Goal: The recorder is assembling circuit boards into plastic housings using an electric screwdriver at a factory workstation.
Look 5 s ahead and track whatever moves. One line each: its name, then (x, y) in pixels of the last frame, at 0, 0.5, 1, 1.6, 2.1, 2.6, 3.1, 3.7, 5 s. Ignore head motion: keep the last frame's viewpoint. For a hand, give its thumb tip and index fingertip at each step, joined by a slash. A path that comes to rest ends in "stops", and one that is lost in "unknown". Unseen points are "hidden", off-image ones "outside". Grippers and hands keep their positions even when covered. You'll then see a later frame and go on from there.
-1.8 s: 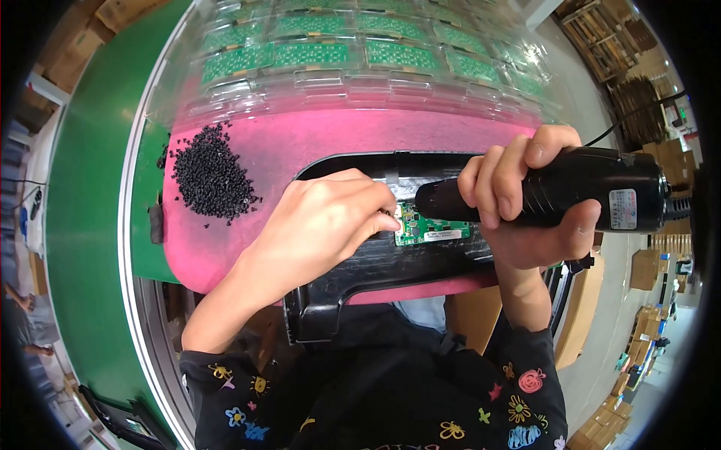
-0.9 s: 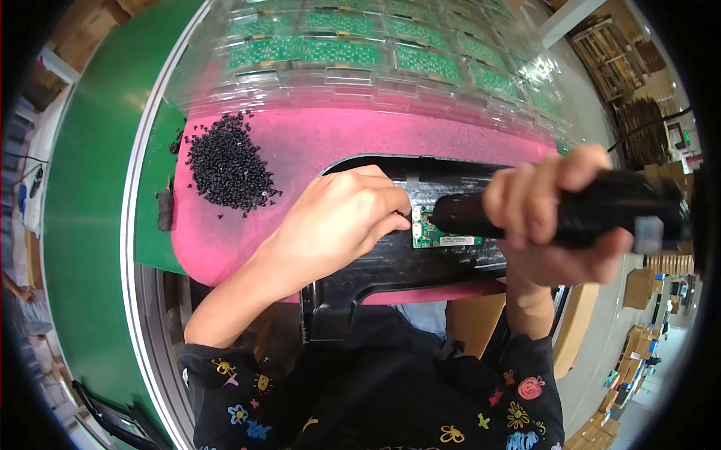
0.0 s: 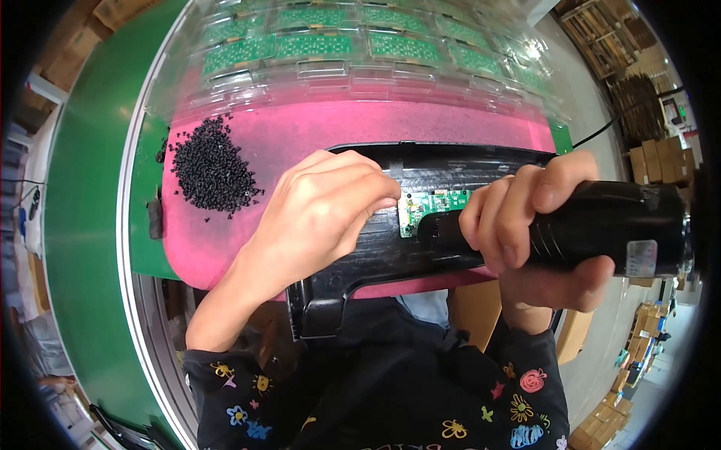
black electric screwdriver: (563, 227) (526, 238) (571, 265) (606, 208) (608, 197) (579, 133) (506, 183) stops
black plastic housing with circuit board: (426, 219) (426, 219) (426, 219) (439, 218) (442, 216) (429, 208) hidden hidden (76, 307)
black plastic housing: hidden hidden hidden hidden hidden hidden (549, 314) (501, 295) hidden
left hand: (381, 206)/(386, 199) (386, 214)/(382, 204) (408, 234)/(407, 219) (373, 184)/(393, 148) (372, 180)/(392, 144) (339, 162)/(334, 144) (247, 113)/(246, 98) (327, 60)/(330, 51) (474, 152)/(477, 118)
right hand: (628, 287)/(549, 178) (549, 336)/(492, 208) (652, 352)/(639, 240) (630, 238)/(572, 180) (609, 232)/(550, 161) (583, 137)/(564, 111) (595, 253)/(602, 254) (499, 278)/(509, 279) (460, 143)/(459, 133)

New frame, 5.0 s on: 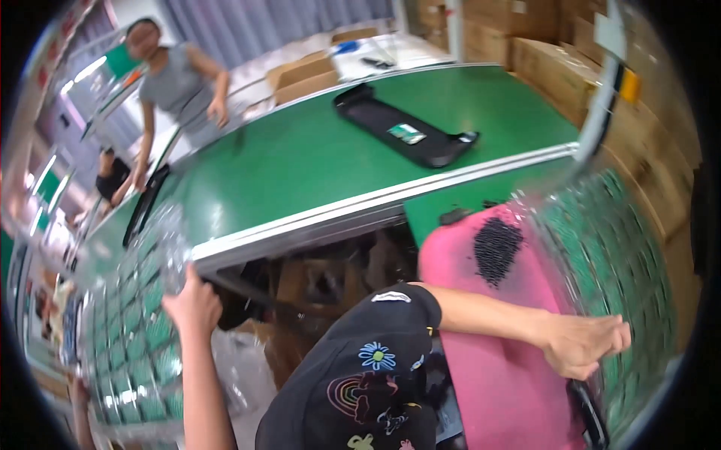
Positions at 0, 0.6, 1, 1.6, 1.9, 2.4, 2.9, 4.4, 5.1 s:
black plastic housing: hidden hidden hidden hidden hidden hidden outside (524, 393) (522, 383)
left hand: (573, 364)/(590, 348) (578, 345)/(592, 331) (577, 346)/(590, 335) (578, 333)/(590, 322) (576, 333)/(591, 325) (560, 396)/(589, 381) (514, 421)/(587, 407) (541, 339)/(548, 331) (567, 321)/(602, 298)
right hand: (545, 406)/(552, 401) (556, 386)/(560, 379) (557, 376)/(559, 368) (580, 374)/(582, 364) (587, 446)/(590, 436) unknown

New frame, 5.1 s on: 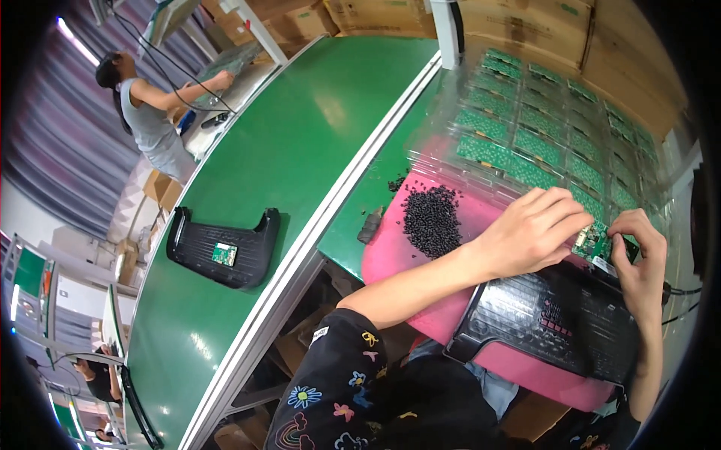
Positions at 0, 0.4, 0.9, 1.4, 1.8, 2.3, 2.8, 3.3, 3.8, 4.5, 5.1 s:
black electric screwdriver: (631, 281) (631, 281) (631, 281) (631, 281) (631, 281) (631, 281) (631, 281) (631, 281) (631, 281) (631, 281) (644, 247)
green circuit board: (597, 244) (588, 276) (601, 284) (584, 302) (564, 321) (547, 340) (555, 318) (548, 337) (559, 312) stops
left hand: (563, 257)/(590, 219) (557, 284)/(585, 245) (568, 294)/(594, 252) (550, 311)/(568, 278) (530, 331)/(549, 295) (510, 339)/(536, 310) (513, 324)/(540, 293) (506, 338)/(533, 309) (515, 317)/(542, 287) (524, 316)/(541, 284) (448, 224)/(456, 207)
right hand: (620, 239)/(620, 232) (602, 289)/(608, 266) (609, 323)/(634, 286) (593, 334)/(612, 297) (572, 351)/(590, 317) (557, 369)/(576, 335) (559, 355)/(579, 318) (556, 366)/(576, 333) (565, 342)/(584, 310) (622, 324)/(647, 300) (648, 236)/(652, 218)

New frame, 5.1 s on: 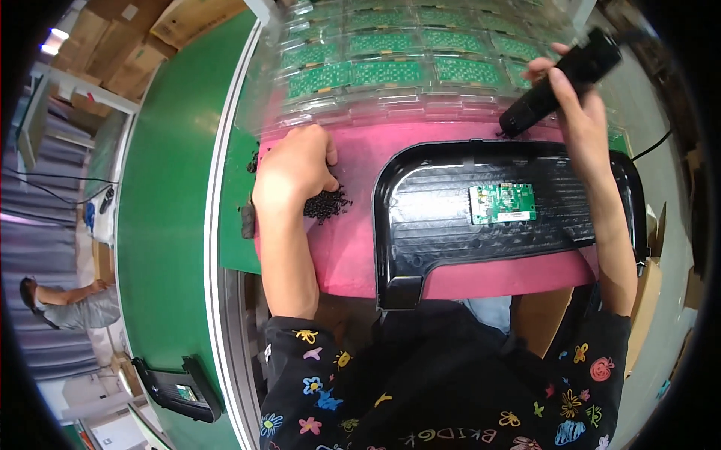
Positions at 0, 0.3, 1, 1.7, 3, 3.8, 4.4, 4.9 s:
black electric screwdriver: (560, 84) (584, 91) (598, 163) (611, 175) (615, 170) (608, 147) (590, 185) (582, 177)
left hand: (324, 180)/(323, 159) (316, 168)/(324, 160) (471, 161)/(477, 156) (473, 200)/(475, 192) (453, 181)/(474, 172) (436, 200)/(466, 193) (485, 213)/(492, 191) (472, 196)/(486, 177)
right hand: (557, 70)/(553, 50) (608, 73)/(580, 41) (660, 158)/(628, 101) (672, 160)/(647, 133) (655, 172)/(621, 134) (604, 141)/(576, 117) (657, 175)/(629, 141) (647, 190)/(622, 134)

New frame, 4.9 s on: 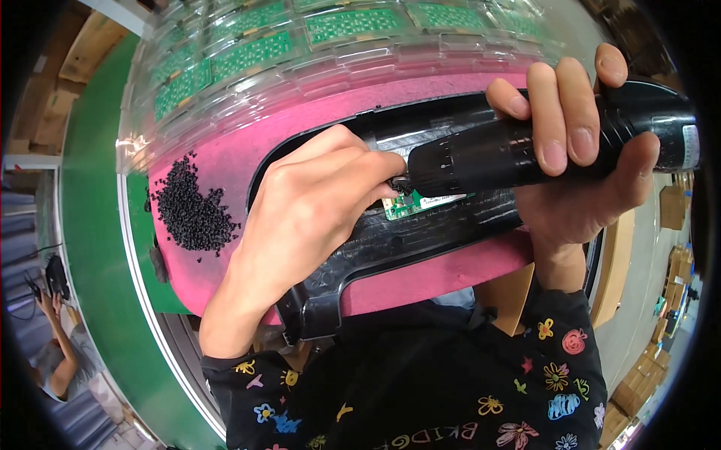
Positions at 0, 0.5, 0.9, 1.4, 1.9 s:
black electric screwdriver: (546, 144) (545, 147) (544, 140) (376, 14) hidden
left hand: (384, 188)/(396, 161) (384, 191)/(391, 165) (359, 149)/(353, 145) (314, 149)/(308, 147) (318, 156)/(309, 148)
right hand: (664, 182)/(614, 80) (660, 198)/(616, 87) (632, 162)/(580, 73) (342, 131)/(339, 63) (218, 118)/(231, 43)

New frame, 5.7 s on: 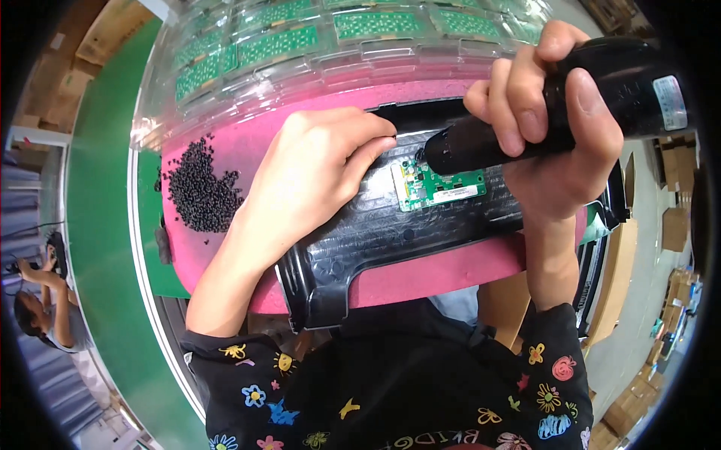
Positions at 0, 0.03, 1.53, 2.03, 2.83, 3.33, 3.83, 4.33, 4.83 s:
black electric screwdriver: (552, 112) (550, 113) (548, 156) (518, 106) (477, 75) (568, 150) (579, 178) (579, 188) (574, 199)
left hand: (381, 138)/(383, 128) (382, 140)/(382, 128) (407, 173)/(410, 163) (373, 150)/(365, 146) (379, 134)/(361, 134) (409, 177)/(410, 162) (416, 214)/(405, 191) (412, 204)/(409, 179) (410, 205)/(414, 190)
right hand: (593, 83)/(540, 41) (595, 81)/(542, 39) (659, 145)/(602, 81) (579, 58)/(516, 31) (510, 15)/(437, 12) unknown

